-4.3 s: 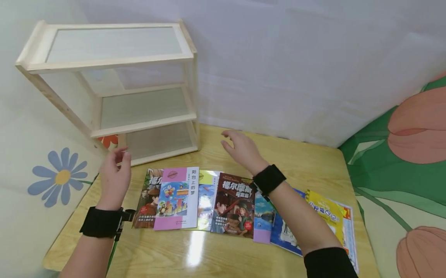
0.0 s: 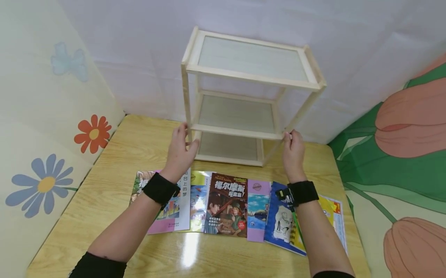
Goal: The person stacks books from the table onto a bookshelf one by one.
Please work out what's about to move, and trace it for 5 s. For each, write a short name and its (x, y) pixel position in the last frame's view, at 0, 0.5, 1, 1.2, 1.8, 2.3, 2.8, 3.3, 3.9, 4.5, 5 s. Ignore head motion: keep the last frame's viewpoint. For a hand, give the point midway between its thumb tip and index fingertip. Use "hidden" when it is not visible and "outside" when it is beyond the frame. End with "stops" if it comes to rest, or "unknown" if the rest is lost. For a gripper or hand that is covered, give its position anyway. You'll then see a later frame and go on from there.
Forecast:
pink book with white title strip: (171, 204) (171, 204) (171, 204) (171, 204) (171, 204) (171, 204) (171, 204) (171, 204) (171, 203) (187, 203) (201, 188)
left hand: (187, 130) (191, 129) (191, 128) (190, 128) (189, 130) (192, 145) (168, 167) (157, 173) (157, 177) (164, 180) (177, 192)
right hand: (281, 134) (283, 134) (284, 134) (284, 134) (284, 133) (279, 142) (220, 179) (169, 223) (164, 222) (185, 206) (211, 186)

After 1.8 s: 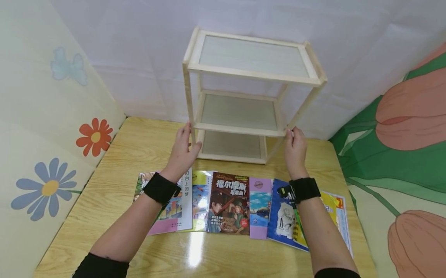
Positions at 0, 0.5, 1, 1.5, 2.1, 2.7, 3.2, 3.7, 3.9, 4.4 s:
pink book with white title strip: (173, 204) (173, 204) (173, 204) (173, 204) (172, 202) (187, 201) (201, 186) (206, 190) (211, 191) (210, 193)
left hand: (188, 130) (191, 144) (168, 168) (159, 173) (159, 178) (166, 180) (178, 192) (185, 196) stops
right hand: (283, 130) (278, 139) (221, 177) (172, 223) (167, 222) (187, 205) (212, 185) (221, 190) stops

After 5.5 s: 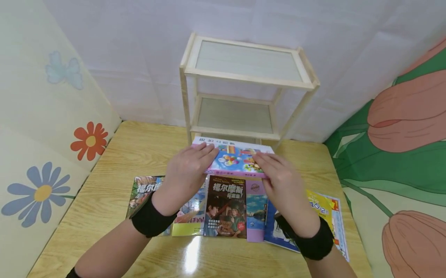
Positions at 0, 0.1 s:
pink book with white title strip: (232, 157) (235, 148)

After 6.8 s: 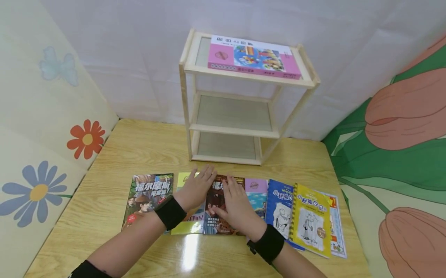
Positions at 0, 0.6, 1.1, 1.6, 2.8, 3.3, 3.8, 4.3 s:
dark brown Sherlock Holmes book: (224, 204) (224, 204) (224, 204) (225, 203) (226, 203) (228, 197) (231, 195) (231, 192)
left hand: (206, 182) (205, 192) (205, 192) (205, 192) (203, 189) (204, 190) (208, 194) (210, 190)
right hand: (212, 195) (204, 220) (204, 222) (204, 222) (207, 218) (218, 210) (229, 208) (235, 204)

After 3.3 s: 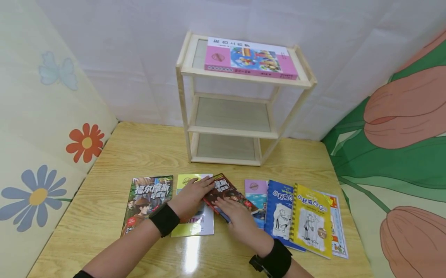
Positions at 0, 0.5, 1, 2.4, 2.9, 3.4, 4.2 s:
dark brown Sherlock Holmes book: (228, 198) (230, 196) (230, 193) (230, 182) (234, 171) (237, 160) (234, 139)
left hand: (204, 192) (208, 195) (209, 191) (212, 182) (215, 173) (218, 165) (216, 145)
right hand: (217, 211) (229, 209) (235, 205) (242, 184) (249, 174) (253, 165) (245, 147)

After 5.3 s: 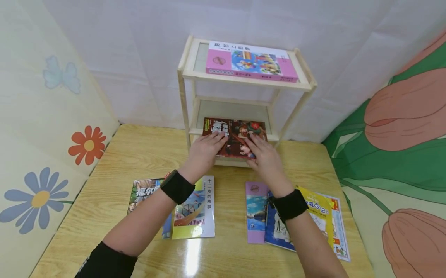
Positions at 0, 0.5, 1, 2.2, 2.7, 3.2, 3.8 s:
dark brown Sherlock Holmes book: (235, 138) (235, 136) (236, 130) (237, 119) stops
left hand: (219, 145) (225, 144) (225, 139) (222, 130) stops
right hand: (240, 149) (240, 148) (240, 143) (240, 132) stops

